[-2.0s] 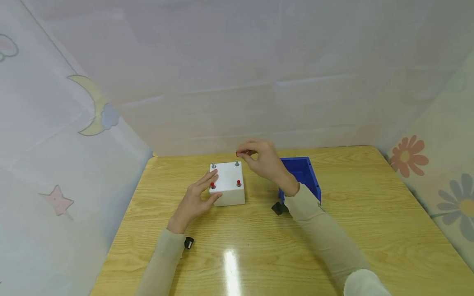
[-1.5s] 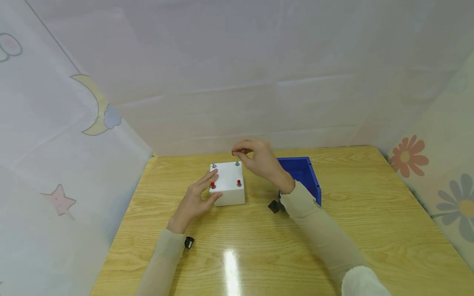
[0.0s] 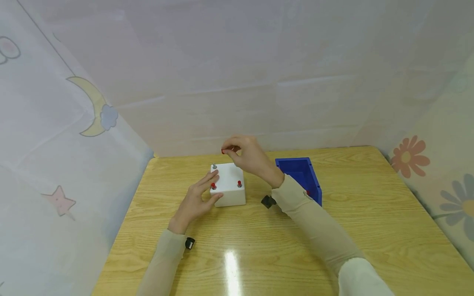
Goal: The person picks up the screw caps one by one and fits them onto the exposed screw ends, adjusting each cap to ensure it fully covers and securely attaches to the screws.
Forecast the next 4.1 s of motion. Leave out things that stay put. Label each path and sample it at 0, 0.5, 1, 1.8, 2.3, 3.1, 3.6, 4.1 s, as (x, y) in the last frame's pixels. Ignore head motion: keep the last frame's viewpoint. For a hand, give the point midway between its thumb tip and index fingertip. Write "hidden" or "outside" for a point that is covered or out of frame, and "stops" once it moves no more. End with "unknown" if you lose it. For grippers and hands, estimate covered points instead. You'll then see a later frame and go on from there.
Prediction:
small red screw cap: (223, 151) (221, 150) (219, 151) (216, 153) (216, 154) (215, 157) (214, 160) (214, 163)
right hand: (228, 152) (226, 149) (223, 150) (221, 153) (220, 154) (220, 157) (218, 160) (217, 163)

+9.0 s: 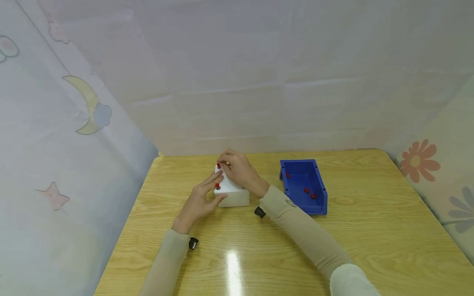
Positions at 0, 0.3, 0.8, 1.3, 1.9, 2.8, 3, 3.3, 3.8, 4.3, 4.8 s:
right hand: (223, 164) (224, 165) (228, 165) (235, 166) (245, 169) (259, 171) (263, 171) (269, 170) (278, 170) (284, 171) (291, 171)

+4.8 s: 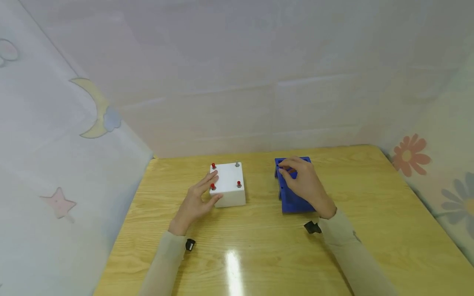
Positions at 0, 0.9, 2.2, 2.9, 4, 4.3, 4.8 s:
right hand: (285, 169) (288, 172) (292, 182) (297, 186) stops

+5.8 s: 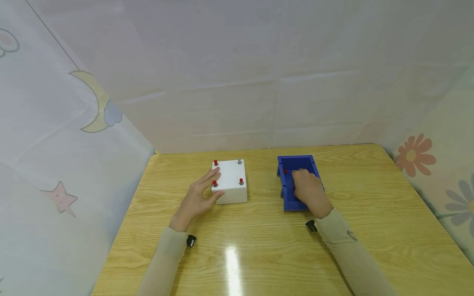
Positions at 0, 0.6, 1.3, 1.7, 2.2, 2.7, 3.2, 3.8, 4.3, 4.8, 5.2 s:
small red screw cap: (294, 179) (294, 178) (295, 177) (294, 173) (293, 169) (290, 164) (289, 161) (287, 159) (285, 159) (283, 159) (280, 159)
right hand: (302, 185) (305, 183) (301, 179) (298, 177) (297, 171) (296, 166) (294, 164) (293, 161) (291, 160) (288, 159) (286, 158)

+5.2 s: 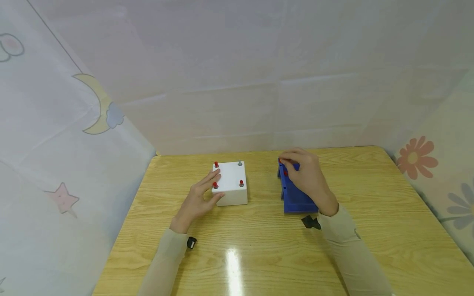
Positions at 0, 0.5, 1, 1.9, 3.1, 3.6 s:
small red screw cap: (280, 160) (278, 158) (274, 156) (270, 152) (264, 150) (261, 150)
right hand: (285, 160) (283, 158) (279, 156) (274, 151) (268, 148) (266, 149)

